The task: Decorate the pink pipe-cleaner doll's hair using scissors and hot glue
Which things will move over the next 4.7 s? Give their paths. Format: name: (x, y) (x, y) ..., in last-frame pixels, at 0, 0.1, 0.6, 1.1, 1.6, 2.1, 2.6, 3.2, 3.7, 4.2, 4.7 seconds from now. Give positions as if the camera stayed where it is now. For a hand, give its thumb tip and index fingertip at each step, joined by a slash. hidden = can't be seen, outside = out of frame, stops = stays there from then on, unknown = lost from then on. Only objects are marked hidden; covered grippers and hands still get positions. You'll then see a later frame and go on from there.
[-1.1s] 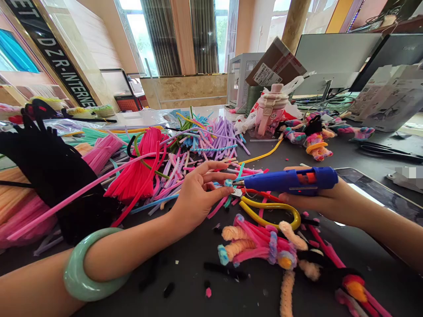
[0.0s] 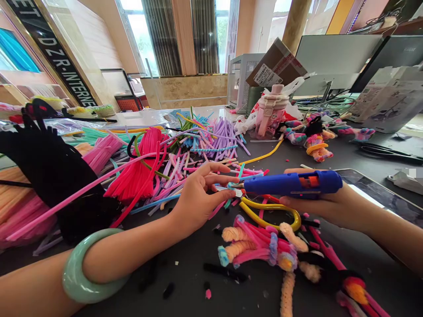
right hand: (279, 204)/(274, 197) (280, 204)/(273, 196) (280, 204)/(281, 200) (282, 203)/(287, 200) (281, 201)/(287, 197) (281, 201)/(289, 198) (280, 200)/(291, 199) (281, 201)/(291, 200) (282, 205)/(294, 200) stops

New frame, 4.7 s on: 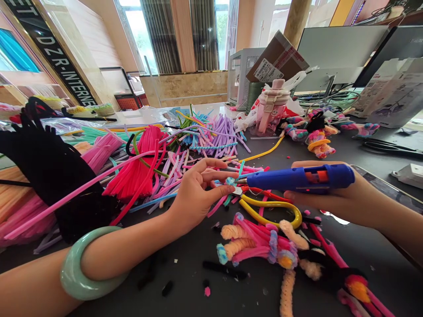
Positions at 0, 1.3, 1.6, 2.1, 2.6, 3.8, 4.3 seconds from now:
blue hot glue gun: (303, 178) (306, 181) (306, 181) (305, 178) (305, 176) (304, 156) (311, 157)

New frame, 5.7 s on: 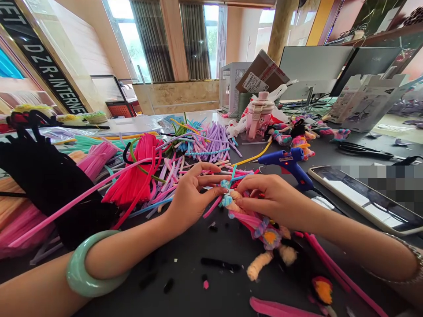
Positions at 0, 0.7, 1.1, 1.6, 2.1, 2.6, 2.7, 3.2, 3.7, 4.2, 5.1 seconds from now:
pink pipe-cleaner doll: (269, 234) (261, 239) (260, 241) (259, 238) (260, 235) (261, 235) (261, 236) (261, 236) (261, 237) (260, 234) (259, 233)
small light-blue pipe-cleaner coil: (225, 185) (224, 183) (226, 184) (226, 186) (227, 187) (228, 189) (228, 189) (229, 191) (229, 190) (231, 187) (233, 189)
left hand: (233, 188)/(219, 174) (228, 187)/(219, 175) (232, 190)/(219, 177) (230, 188)/(222, 180) (229, 189)/(225, 182) (228, 191)/(229, 185) (229, 191)/(229, 186) (231, 193)/(232, 190) (228, 193)/(230, 187) (226, 189)/(228, 186) (228, 189)/(235, 192)

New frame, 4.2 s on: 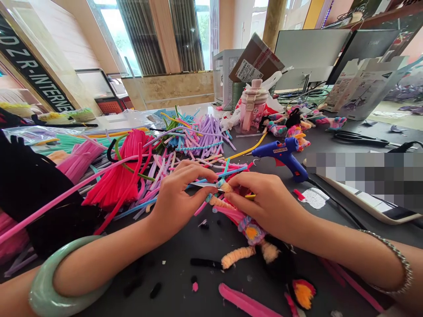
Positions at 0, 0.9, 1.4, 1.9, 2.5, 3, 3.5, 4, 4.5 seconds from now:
left hand: (216, 185)/(217, 182) (217, 186)/(224, 188) (217, 187)/(225, 189) (218, 186)/(219, 184) (218, 184)/(219, 186) (219, 188)/(219, 192) (220, 191)/(221, 192) (223, 192)/(222, 194) (220, 191)/(219, 190)

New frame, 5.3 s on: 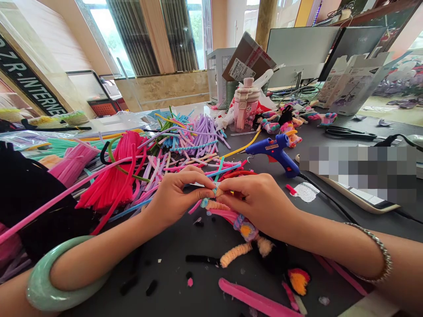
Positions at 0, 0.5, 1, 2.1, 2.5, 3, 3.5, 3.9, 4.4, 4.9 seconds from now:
pink pipe-cleaner doll: (246, 228) (246, 229) (246, 229) (242, 224) (242, 222) (244, 224) (239, 216) (240, 218) (241, 214) (243, 213)
small light-blue pipe-cleaner coil: (215, 190) (216, 192) (216, 192) (213, 184) (214, 187) (215, 188) (218, 173) stops
left hand: (215, 192)/(217, 190) (216, 194)/(217, 192) (215, 194)/(218, 193) (209, 181)/(210, 183) (210, 184)/(215, 185) (211, 185)/(217, 187) (209, 182)/(212, 172) (210, 183)/(213, 178) (210, 184)/(210, 174) (209, 185)/(215, 175)
right hand: (220, 196)/(219, 200) (221, 196)/(220, 204) (221, 196)/(219, 203) (216, 192)/(217, 200) (217, 192)/(215, 199) (217, 194)/(217, 204) (221, 182)/(218, 190) (219, 185)/(218, 192) (217, 181)/(220, 190) (215, 182)/(220, 189)

